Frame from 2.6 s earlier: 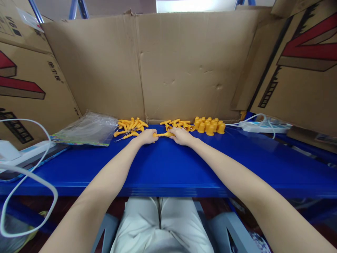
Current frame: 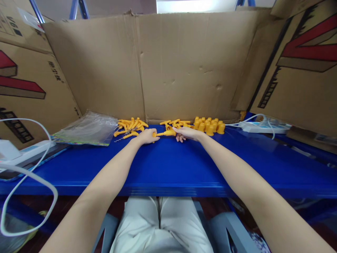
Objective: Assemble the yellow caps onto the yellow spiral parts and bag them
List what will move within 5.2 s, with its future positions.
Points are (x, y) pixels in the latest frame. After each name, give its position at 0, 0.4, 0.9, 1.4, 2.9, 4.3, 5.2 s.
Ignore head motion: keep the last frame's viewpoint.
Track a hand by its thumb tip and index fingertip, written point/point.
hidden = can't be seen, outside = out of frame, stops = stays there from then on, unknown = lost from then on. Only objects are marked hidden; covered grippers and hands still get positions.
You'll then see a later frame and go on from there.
yellow T-handle corkscrew spiral: (158, 134) (159, 135) (159, 135) (159, 135) (158, 135) (184, 110) (184, 122)
yellow bell-shaped cap: (170, 132) (170, 133) (170, 133) (171, 133) (171, 133) (193, 115) (190, 124)
left hand: (159, 139)/(155, 137) (159, 138)/(156, 137) (159, 139)/(155, 137) (160, 138)/(156, 136) (159, 139)/(156, 138) (159, 134)/(159, 126) (159, 136)/(160, 132)
right hand: (170, 128)/(174, 137) (172, 137)/(173, 135) (172, 136)/(175, 137) (172, 133)/(177, 138) (169, 137)/(167, 132) (189, 116)/(190, 113) (186, 125)/(190, 120)

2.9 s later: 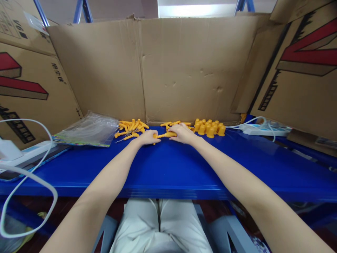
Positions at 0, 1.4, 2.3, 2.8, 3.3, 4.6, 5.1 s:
yellow T-handle corkscrew spiral: (159, 136) (184, 112) (185, 123) (184, 119) hidden hidden hidden
yellow bell-shaped cap: (171, 134) (193, 117) (191, 126) (187, 125) (191, 127) hidden hidden
yellow bell-shaped cap: hidden hidden hidden hidden (201, 122) (190, 134) (189, 134)
left hand: (160, 141)/(156, 139) (160, 136)/(160, 127) (160, 137)/(161, 133) (160, 138)/(161, 134) (160, 137)/(160, 135) (140, 138)/(142, 134) (135, 132)/(135, 133)
right hand: (170, 138)/(167, 133) (190, 118)/(191, 115) (187, 127)/(191, 121) (187, 126)/(188, 122) (201, 118)/(199, 118) (190, 131)/(189, 132) (188, 131)/(189, 134)

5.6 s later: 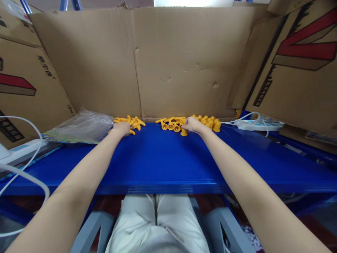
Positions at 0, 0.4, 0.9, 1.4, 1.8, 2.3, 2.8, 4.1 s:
yellow T-handle corkscrew spiral: (130, 131) (133, 112) (147, 125) (151, 133) (151, 133) (155, 135) stops
yellow bell-shaped cap: (184, 131) (184, 131) (184, 129) (183, 130) (182, 129) (176, 132) (171, 132) (167, 132)
left hand: (135, 136)/(129, 130) (138, 117)/(135, 118) (146, 124)/(145, 118) (148, 134)/(149, 129) (148, 136)/(148, 133) (152, 138)/(152, 135) (156, 138)/(156, 134) (153, 137)/(154, 135)
right hand: (184, 127)/(185, 130) (183, 127)/(184, 130) (181, 134)/(185, 132) (179, 134)/(183, 133) (181, 134)/(181, 128) (176, 136)/(174, 131) (170, 136)/(167, 131) (169, 132)/(170, 131)

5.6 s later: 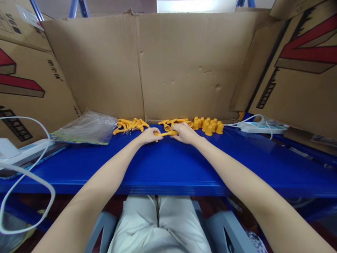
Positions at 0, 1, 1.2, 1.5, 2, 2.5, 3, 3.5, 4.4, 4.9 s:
yellow T-handle corkscrew spiral: (160, 134) (160, 134) (160, 134) (160, 134) (159, 135) (159, 134) (158, 129) (176, 114) (177, 120) (177, 120)
yellow bell-shaped cap: (173, 133) (173, 133) (172, 133) (172, 134) (172, 134) (171, 133) (169, 127) (185, 114) (182, 124) hidden
left hand: (163, 138)/(159, 136) (164, 138)/(158, 136) (163, 137)/(158, 136) (163, 138)/(157, 136) (162, 139)/(157, 136) (157, 139)/(157, 135) (157, 134)/(156, 123) (157, 134)/(158, 130) (157, 134)/(158, 134) (157, 135)/(158, 135)
right hand: (171, 137)/(171, 134) (172, 137)/(171, 131) (171, 137)/(171, 133) (171, 137)/(170, 133) (171, 137)/(170, 133) (172, 137)/(171, 132) (170, 131)/(170, 126) (184, 117)/(184, 113) (181, 119)/(182, 117) (209, 121)/(213, 117)

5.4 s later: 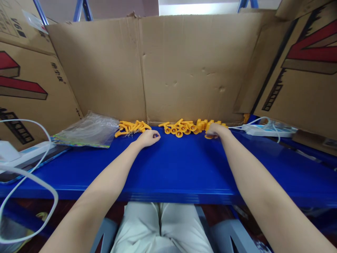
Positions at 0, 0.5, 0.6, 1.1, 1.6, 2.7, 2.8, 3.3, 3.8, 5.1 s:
yellow bell-shaped cap: (209, 134) (207, 133) (206, 132) (182, 137) (182, 134) (181, 133) (182, 133) (181, 133) (181, 134) (184, 134)
yellow T-handle corkscrew spiral: hidden hidden hidden hidden (150, 129) (150, 129) (150, 129) (150, 129) (150, 129) (158, 136)
left hand: (159, 138)/(160, 138) (159, 138)/(160, 138) (159, 138)/(159, 138) (159, 138)/(160, 139) (137, 132)/(136, 126) (137, 131)/(137, 129) (137, 132)/(138, 130) (140, 131)/(143, 128) (148, 135)/(146, 134) (157, 136)/(156, 132)
right hand: (201, 128)/(206, 126) (204, 137)/(206, 136) (203, 138)/(205, 136) (180, 141)/(182, 139) (180, 138)/(182, 138) (179, 136)/(181, 136) stops

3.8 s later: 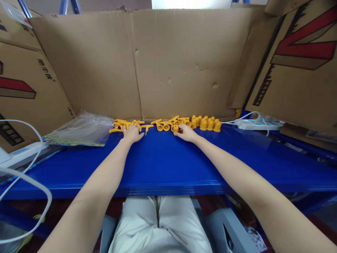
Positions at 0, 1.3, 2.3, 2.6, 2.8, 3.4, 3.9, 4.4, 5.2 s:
yellow bell-shaped cap: (176, 130) (179, 130) (177, 133) (178, 134) (178, 134) (173, 133) (172, 132) (169, 132) (169, 133)
yellow T-handle corkscrew spiral: (147, 128) (152, 133) (156, 135) (156, 135) (156, 135) (159, 135) (158, 133) stops
left hand: (144, 133)/(142, 132) (152, 133)/(152, 130) (152, 137)/(155, 132) (152, 136)/(154, 132) (152, 136)/(154, 131) (158, 136)/(158, 133) (156, 137)/(158, 133) (153, 137)/(155, 135) (153, 137)/(154, 135)
right hand: (174, 133)/(176, 132) (176, 133)/(177, 130) (180, 136)/(175, 132) (180, 136)/(175, 133) (180, 136)/(175, 132) (174, 135)/(171, 132) (173, 135)/(170, 130) (173, 136)/(170, 128) (172, 136)/(171, 132)

